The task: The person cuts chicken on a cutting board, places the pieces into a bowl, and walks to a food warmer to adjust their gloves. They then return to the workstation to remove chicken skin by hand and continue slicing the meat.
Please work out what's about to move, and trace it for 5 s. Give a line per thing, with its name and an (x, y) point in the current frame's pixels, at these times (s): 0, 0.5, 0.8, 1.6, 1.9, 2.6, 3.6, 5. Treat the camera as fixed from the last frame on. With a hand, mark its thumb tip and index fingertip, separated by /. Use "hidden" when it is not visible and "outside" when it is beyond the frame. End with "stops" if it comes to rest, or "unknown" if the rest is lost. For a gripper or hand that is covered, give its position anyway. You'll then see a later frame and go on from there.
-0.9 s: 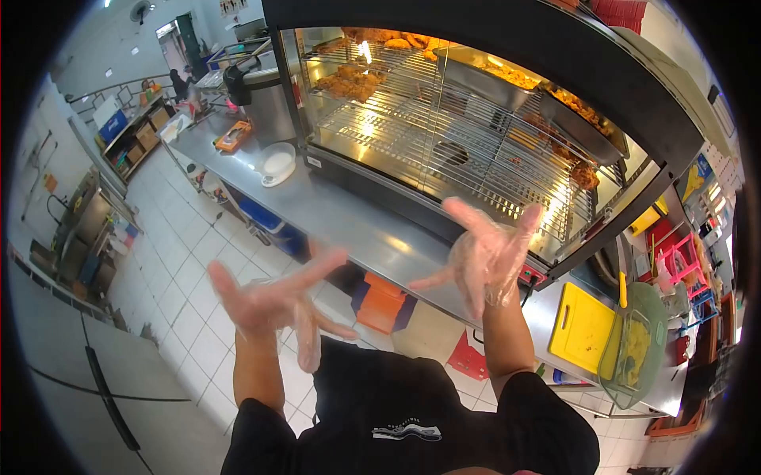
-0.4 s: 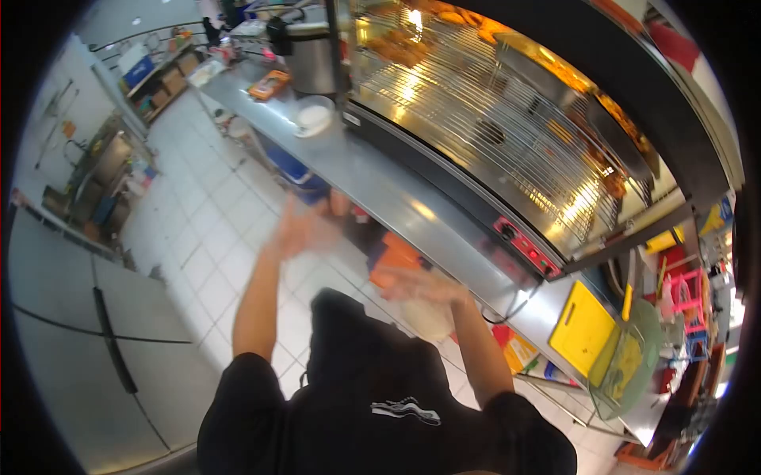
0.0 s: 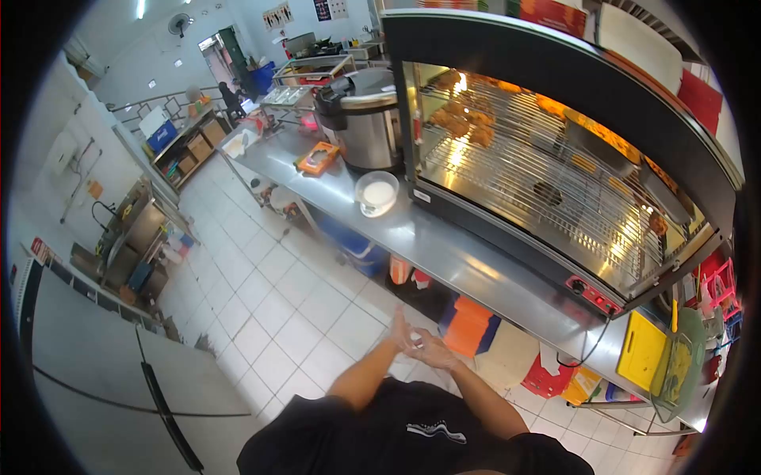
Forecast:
left hand: (397, 301)/(402, 316) (322, 286)/(341, 297) (279, 295)/(303, 300) (251, 304)/(260, 319) (247, 293)/(258, 303) (227, 257)/(236, 267) (227, 144)/(230, 141) (229, 148)/(236, 136)
right hand: (409, 349)/(416, 328) (338, 324)/(341, 323) (311, 318)/(312, 316) (273, 228)/(275, 231) (255, 230)/(258, 231) (229, 187)/(233, 188) (243, 130)/(245, 129) (229, 150)/(234, 148)

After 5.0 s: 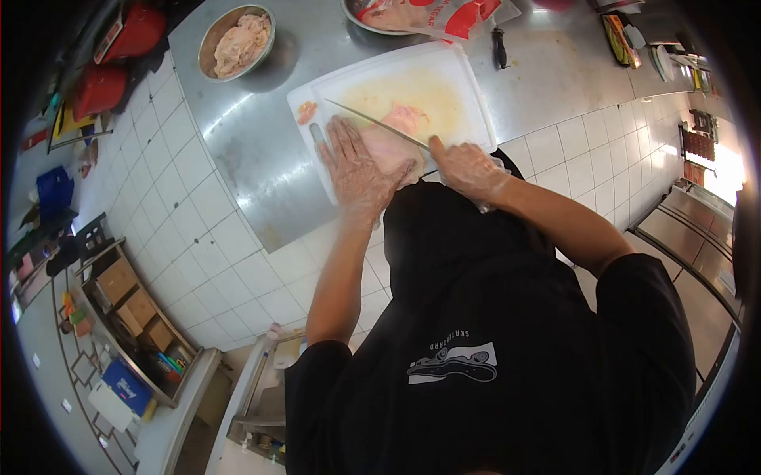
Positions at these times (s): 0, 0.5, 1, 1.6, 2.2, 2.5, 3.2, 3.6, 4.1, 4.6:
large kitchen knife with white handle: (404, 137) (391, 127) (397, 128) (414, 141) (400, 104) (468, 114) (476, 153) (477, 169) (463, 182) (430, 105)
large raw chicken fillet: (388, 146) (386, 149) (388, 152) (389, 155) (398, 152) (400, 159) (388, 157) stops
small chicken skin trimming: (405, 118) (405, 118) (405, 118) (405, 118) (407, 117) (408, 117) (424, 105) (423, 88) (131, 3) hidden
left hand: (411, 162)/(345, 123) (410, 163)/(345, 122) (408, 163)/(343, 124) (410, 165)/(348, 125) (400, 159)/(353, 124) (394, 129)/(382, 108) (426, 91)/(418, 94) (441, 83)/(437, 88) unknown
right hand: (439, 163)/(433, 141) (427, 158)/(424, 139) (424, 156)/(423, 140) (448, 171)/(447, 155) (430, 129)/(432, 118) (496, 138)/(499, 130) (509, 155)/(504, 162) (502, 169)/(509, 185) (489, 195)/(490, 200) (477, 113)/(469, 104)

